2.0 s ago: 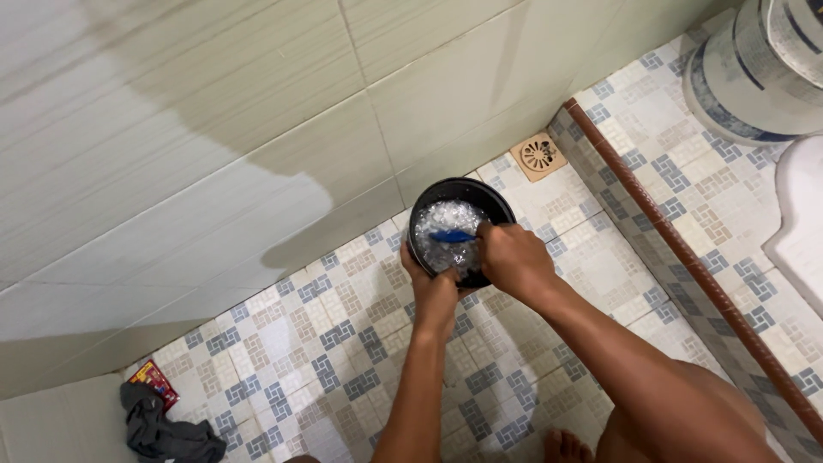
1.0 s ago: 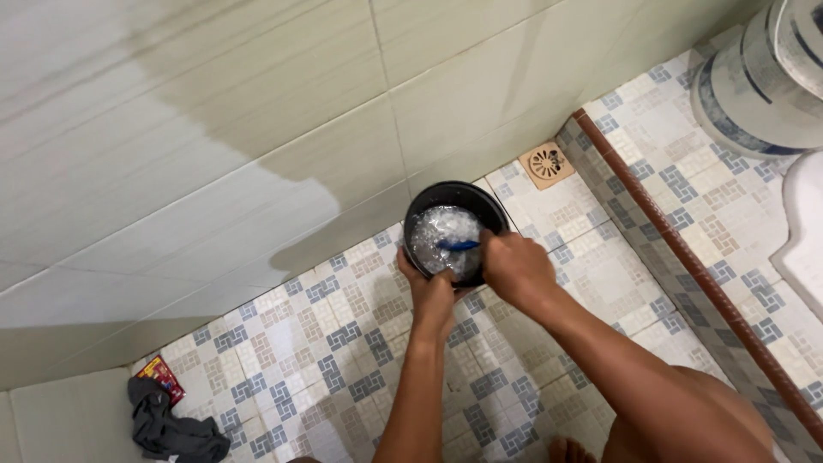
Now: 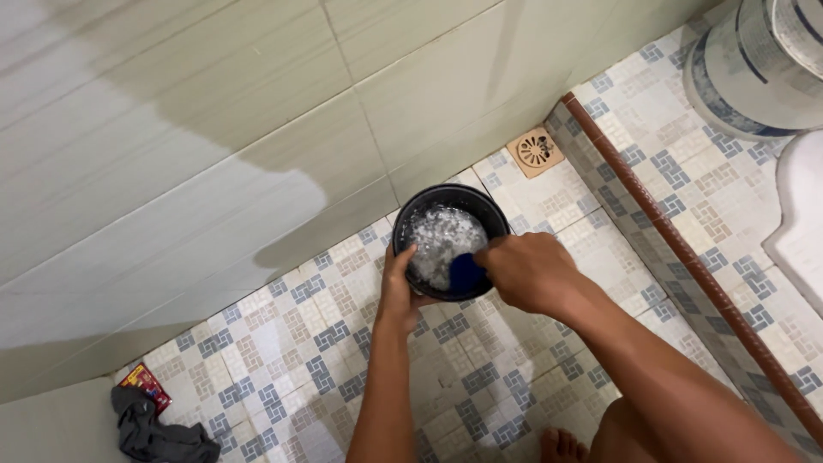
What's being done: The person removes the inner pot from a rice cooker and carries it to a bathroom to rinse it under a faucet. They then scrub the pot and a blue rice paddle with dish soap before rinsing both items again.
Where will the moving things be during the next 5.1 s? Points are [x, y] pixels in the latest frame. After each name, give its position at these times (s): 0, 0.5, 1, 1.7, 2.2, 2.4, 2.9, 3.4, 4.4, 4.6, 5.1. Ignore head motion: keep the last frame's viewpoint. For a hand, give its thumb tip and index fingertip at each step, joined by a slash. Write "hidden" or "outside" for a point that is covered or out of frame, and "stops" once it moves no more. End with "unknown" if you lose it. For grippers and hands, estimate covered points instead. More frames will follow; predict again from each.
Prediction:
blue plastic rice paddle: [471, 268] [445, 267] [462, 264] [456, 223] [444, 239] [449, 219] [444, 218] [433, 248] [439, 244] [439, 262] [438, 255]
left hand: [412, 246]/[406, 232] [399, 236]/[407, 232] [402, 231]/[400, 222] [402, 237]/[426, 236] [397, 235]/[432, 236] [397, 233]/[434, 235] [391, 234]/[427, 232] [386, 234]/[425, 229] [390, 227]/[427, 220] [387, 227]/[421, 223] [394, 226]/[419, 219]
right hand: [501, 269]/[478, 262] [466, 276]/[458, 264] [481, 264]/[480, 262] [475, 246]/[468, 222] [471, 254]/[461, 236] [471, 239]/[466, 223] [465, 238]/[466, 225] [456, 263]/[450, 250] [456, 265]/[453, 250] [471, 280]/[458, 263] [473, 272]/[454, 258]

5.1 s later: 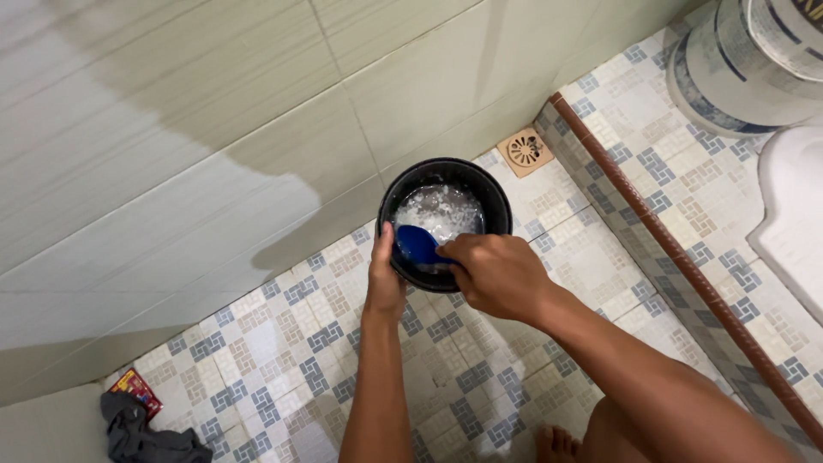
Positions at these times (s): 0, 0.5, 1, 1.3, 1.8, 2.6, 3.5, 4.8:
black rice cooker inner pot: [445, 225] [435, 210] [459, 226] [461, 222] [525, 208] [638, 167] [713, 136] [686, 183]
blue plastic rice paddle: [428, 250] [464, 216] [451, 221] [468, 197] [519, 194] [660, 151] [761, 102] [735, 165]
left hand: [384, 223]/[410, 217] [387, 224]/[374, 205] [407, 228]/[400, 211] [410, 227]/[404, 213] [474, 205]/[466, 194] [608, 153]/[552, 155] [693, 123]/[601, 118] [657, 130]/[630, 111]
right hand: [462, 266]/[444, 252] [483, 231]/[482, 224] [484, 239]/[465, 225] [500, 224]/[482, 205] [549, 214]/[536, 194] [697, 186]/[675, 163] [801, 156]/[774, 120] [798, 195]/[771, 169]

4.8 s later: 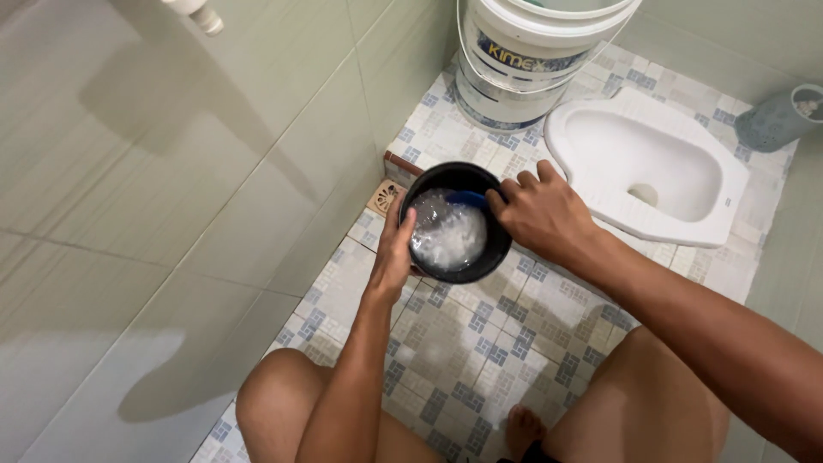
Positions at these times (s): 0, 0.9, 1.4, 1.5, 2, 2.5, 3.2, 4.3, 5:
black rice cooker inner pot: [455, 223] [443, 237] [447, 234] [449, 238] [455, 248] [457, 232] [449, 226] [446, 231] [440, 228]
blue plastic rice paddle: [475, 201] [445, 259] [460, 218] [470, 223] [469, 255] [466, 247] [443, 225] [438, 248] [423, 252]
left hand: [413, 204]/[404, 185] [398, 209]/[403, 198] [401, 221]/[403, 206] [404, 221]/[403, 206] [416, 236]/[402, 222] [426, 255]/[396, 216] [405, 232]/[399, 204] [398, 232]/[396, 209] [394, 232]/[390, 209]
right hand: [512, 208]/[496, 194] [479, 262]/[454, 250] [484, 229]/[477, 217] [497, 230]/[494, 218] [492, 265]/[491, 259] [484, 262]/[485, 259] [467, 239]/[457, 224] [458, 254]/[452, 248] [445, 253]/[439, 253]

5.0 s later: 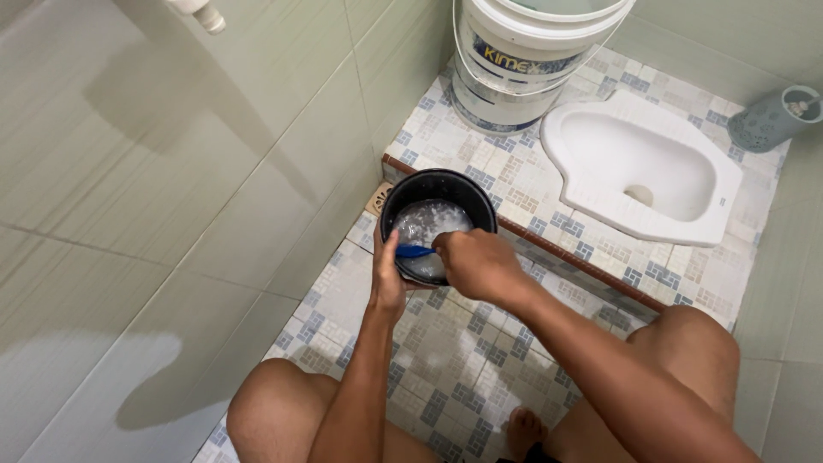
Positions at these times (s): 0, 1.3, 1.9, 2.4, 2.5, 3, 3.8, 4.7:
black rice cooker inner pot: [438, 228] [439, 234] [445, 243] [442, 234] [442, 236] [446, 239] [437, 240] [445, 234]
blue plastic rice paddle: [422, 251] [431, 248] [430, 239] [435, 240] [445, 240] [430, 253] [465, 270] [425, 249]
left hand: [392, 231]/[389, 210] [391, 231]/[399, 220] [402, 234]/[401, 212] [397, 228]/[398, 214] [399, 230]/[399, 217] [400, 235]/[413, 227] [391, 245]/[392, 216] [401, 251]/[401, 217]
right hand: [443, 251]/[437, 253] [465, 264]/[443, 239] [454, 246]/[445, 235] [463, 250]/[459, 244] [466, 255]/[462, 244] [459, 261]/[451, 254] [478, 266]/[481, 266] [453, 257]/[451, 258]

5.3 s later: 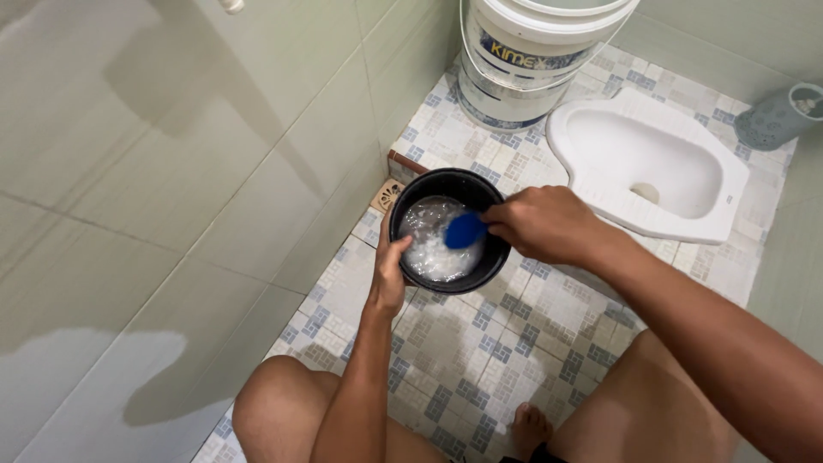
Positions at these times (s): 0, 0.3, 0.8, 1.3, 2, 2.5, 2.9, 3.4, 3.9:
black rice cooker inner pot: [450, 230] [452, 236] [461, 244] [467, 247] [466, 238] [457, 240] [453, 235] [442, 215] [446, 218]
blue plastic rice paddle: [473, 226] [482, 222] [479, 233] [488, 238] [472, 257] [457, 218] [472, 210] [462, 233] [464, 222]
left hand: [406, 240]/[402, 200] [410, 239]/[401, 198] [420, 242]/[418, 206] [424, 240]/[428, 208] [422, 234]/[425, 203] [414, 240]/[411, 204] [411, 235]/[407, 201] [421, 238]/[385, 202] [428, 244]/[392, 213]
right hand: [493, 234]/[485, 223] [515, 219]/[499, 217] [509, 222]/[525, 226] [520, 226]/[522, 238] [488, 263]/[477, 252] [481, 231]/[468, 211] [496, 219]/[483, 200] [488, 256]/[485, 256] [485, 236]/[486, 235]

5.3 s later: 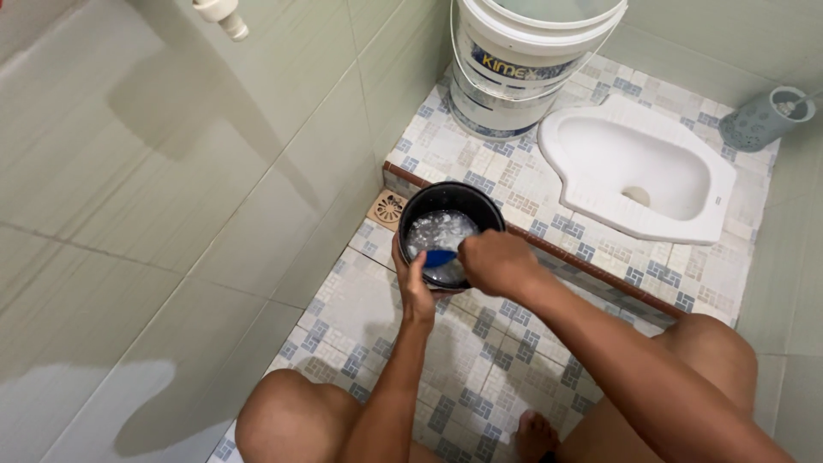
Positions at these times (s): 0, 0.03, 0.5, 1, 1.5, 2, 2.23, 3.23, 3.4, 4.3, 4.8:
black rice cooker inner pot: [451, 235] [452, 236] [455, 239] [454, 239] [452, 242] [450, 241] [458, 243] [464, 244] [466, 245] [459, 238] [455, 229]
blue plastic rice paddle: [446, 257] [446, 258] [438, 245] [449, 257] [452, 235] [463, 249] [464, 236] [469, 244] [460, 245] [478, 214] [476, 248]
left hand: [421, 253]/[399, 227] [420, 253]/[399, 229] [422, 255]/[401, 234] [417, 251]/[405, 228] [420, 257]/[404, 235] [421, 254]/[402, 235] [430, 254]/[407, 232] [439, 252]/[412, 239] [438, 254]/[414, 243] [424, 257]/[401, 214] [419, 251]/[395, 206]
right hand: [467, 261]/[474, 266] [466, 261]/[473, 266] [460, 262]/[460, 262] [470, 278]/[470, 275] [477, 251]/[475, 252] [484, 271]/[484, 271] [489, 254]/[488, 253] [491, 255]/[493, 255] [480, 253]/[481, 256] [511, 240]/[495, 221] [515, 273]/[495, 255]

